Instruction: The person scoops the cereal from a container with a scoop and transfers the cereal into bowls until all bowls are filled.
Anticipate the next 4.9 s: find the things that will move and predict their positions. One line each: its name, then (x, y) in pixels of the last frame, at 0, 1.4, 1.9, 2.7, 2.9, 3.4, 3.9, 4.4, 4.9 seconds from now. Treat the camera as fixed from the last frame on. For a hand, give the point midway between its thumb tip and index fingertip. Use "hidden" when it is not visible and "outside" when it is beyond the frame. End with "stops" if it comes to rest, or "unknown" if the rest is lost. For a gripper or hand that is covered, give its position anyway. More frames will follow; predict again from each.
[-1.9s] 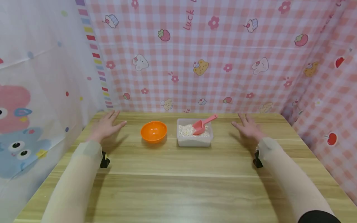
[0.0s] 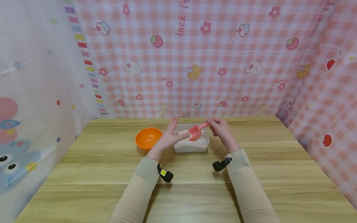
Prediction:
pink plastic scoop: (197, 131) (205, 129) (202, 132) (199, 134) (198, 135) (195, 136) (192, 136) (193, 133) (194, 130)
right hand: (205, 121) (212, 117) (210, 121) (210, 126) (209, 127) (205, 128) (202, 128) (204, 126) (206, 125)

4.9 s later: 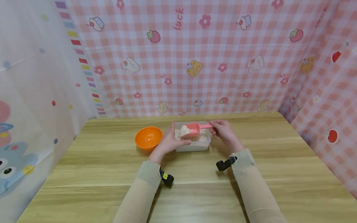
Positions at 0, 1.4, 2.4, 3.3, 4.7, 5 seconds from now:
pink plastic scoop: (195, 128) (196, 122) (185, 118) (173, 120) (164, 126) (161, 129)
right hand: (206, 123) (209, 117) (197, 112) (185, 112) (175, 117) (170, 119)

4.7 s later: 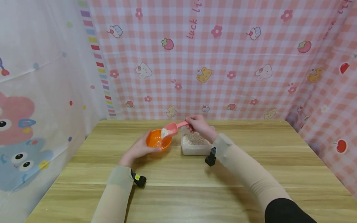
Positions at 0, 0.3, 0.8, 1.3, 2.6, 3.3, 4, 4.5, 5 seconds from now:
pink plastic scoop: (173, 129) (170, 131) (169, 133) (170, 133) (188, 124) (201, 124) (207, 128) (210, 128) (212, 128)
left hand: (157, 138) (157, 137) (157, 138) (157, 138) (161, 129) (179, 129) (188, 134) stops
right hand: (184, 120) (179, 122) (174, 124) (178, 122) (201, 116) (213, 116) (217, 119) (220, 117) (221, 117)

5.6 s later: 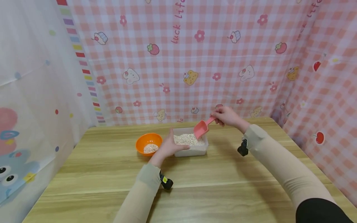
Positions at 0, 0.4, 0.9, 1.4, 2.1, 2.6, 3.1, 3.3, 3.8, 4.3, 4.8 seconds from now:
pink plastic scoop: (202, 128) (201, 129) (198, 132) (198, 132) (189, 135) (188, 135) (190, 132) (190, 130) (192, 125) (192, 124) (192, 122)
right hand: (209, 116) (205, 118) (205, 122) (207, 123) (197, 126) (196, 126) (201, 125) (202, 123) (204, 119) stops

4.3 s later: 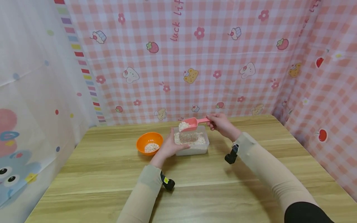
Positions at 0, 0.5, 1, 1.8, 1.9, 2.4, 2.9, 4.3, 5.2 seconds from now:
pink plastic scoop: (192, 123) (192, 121) (190, 120) (182, 121) (180, 122) (175, 124) (170, 126) (159, 131) (156, 140)
left hand: (180, 134) (180, 133) (176, 128) (160, 130) (158, 131) (151, 137) (148, 140) stops
right hand: (204, 117) (204, 115) (202, 114) (194, 115) (192, 116) (186, 117) (181, 118) (170, 123) (165, 130)

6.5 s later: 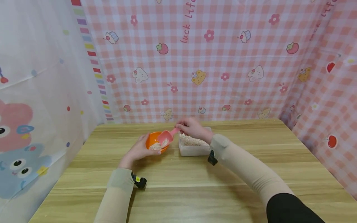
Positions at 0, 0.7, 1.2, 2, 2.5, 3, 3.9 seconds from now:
pink plastic scoop: (167, 137) (169, 133) (170, 129) (183, 124) (193, 124) (198, 125) (205, 133)
left hand: (155, 141) (155, 140) (155, 133) (165, 130) (175, 130) (184, 134) (186, 134)
right hand: (175, 127) (178, 123) (182, 120) (194, 116) (205, 116) (209, 116) (212, 120)

